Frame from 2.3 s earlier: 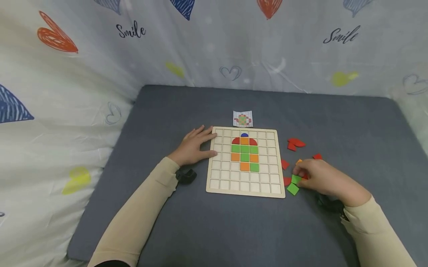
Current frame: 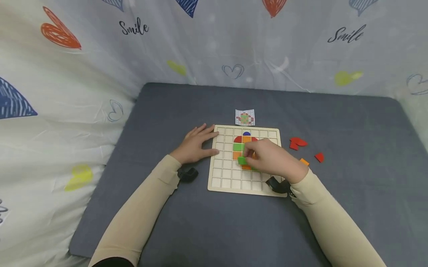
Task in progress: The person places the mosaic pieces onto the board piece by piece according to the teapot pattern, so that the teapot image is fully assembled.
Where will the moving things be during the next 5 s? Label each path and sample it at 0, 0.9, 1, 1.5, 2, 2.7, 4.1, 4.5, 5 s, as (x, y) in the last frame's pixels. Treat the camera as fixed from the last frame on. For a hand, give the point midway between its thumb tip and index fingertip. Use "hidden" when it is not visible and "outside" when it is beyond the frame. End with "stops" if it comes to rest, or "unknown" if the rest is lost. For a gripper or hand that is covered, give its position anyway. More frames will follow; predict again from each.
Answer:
orange square tile: (308, 182) (308, 182) (308, 182) (308, 182) (308, 182) (308, 182) (307, 183) (306, 184) (293, 175)
right hand: (245, 161) (237, 165) (237, 164) (237, 165) (241, 167) (266, 161) (303, 186) (301, 185) (291, 179)

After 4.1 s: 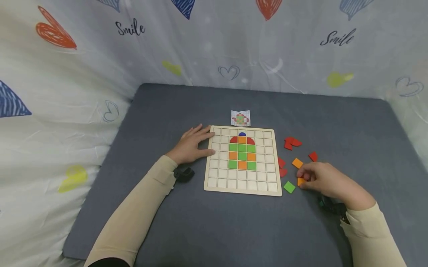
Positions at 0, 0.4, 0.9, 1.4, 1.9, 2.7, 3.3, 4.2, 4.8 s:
orange square tile: (301, 182) (300, 183) (287, 174) (269, 170) (255, 174) stops
right hand: (297, 185) (295, 184) (285, 178) (271, 173) (257, 176) (253, 178) (264, 174) (286, 186) (286, 187)

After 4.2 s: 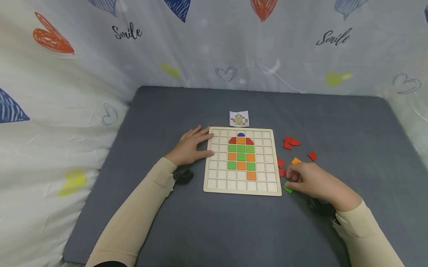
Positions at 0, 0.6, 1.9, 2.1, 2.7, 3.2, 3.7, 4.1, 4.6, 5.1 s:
green square tile: (288, 187) (287, 185) (247, 169) (242, 171) (240, 176) stops
right hand: (284, 186) (285, 187) (249, 170) (243, 171) (240, 175) (241, 175) (261, 163) (282, 157) (294, 164) (289, 162)

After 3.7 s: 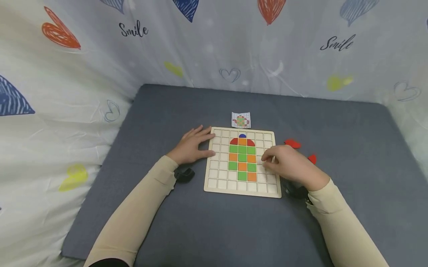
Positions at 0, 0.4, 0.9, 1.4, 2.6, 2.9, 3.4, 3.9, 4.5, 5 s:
orange square tile: (297, 165) (297, 165) (295, 165) (289, 163) (238, 162) (232, 169) (230, 174) stops
right hand: (262, 164) (284, 159) (294, 166) (289, 164) (237, 165) (231, 170) (228, 174) (230, 174) (237, 166) (263, 154)

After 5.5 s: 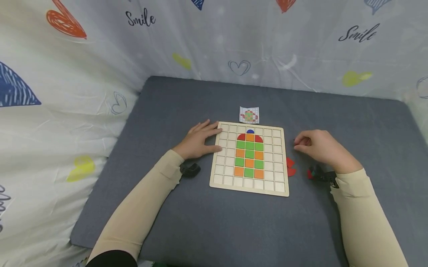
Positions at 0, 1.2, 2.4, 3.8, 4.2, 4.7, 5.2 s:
red quarter-circle tile: hidden (291, 144) (268, 148) stops
red quarter-circle tile: (290, 162) (290, 162) (290, 162) (290, 161) (292, 157) (283, 153) (279, 156)
right hand: (293, 147) (289, 145) (266, 148) (287, 163) (289, 158) (282, 155) (280, 159)

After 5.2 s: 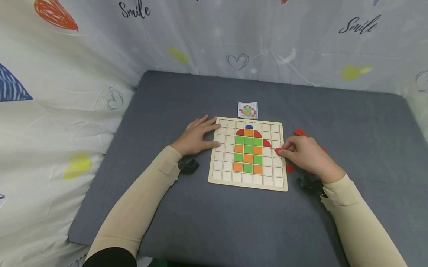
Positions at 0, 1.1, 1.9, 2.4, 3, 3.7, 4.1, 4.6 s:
red quarter-circle tile: (290, 168) (290, 168) (291, 167) (282, 160) (277, 161) stops
right hand: (279, 155) (287, 162) (292, 169) (282, 164) (275, 163) (276, 159) (277, 159) (294, 142)

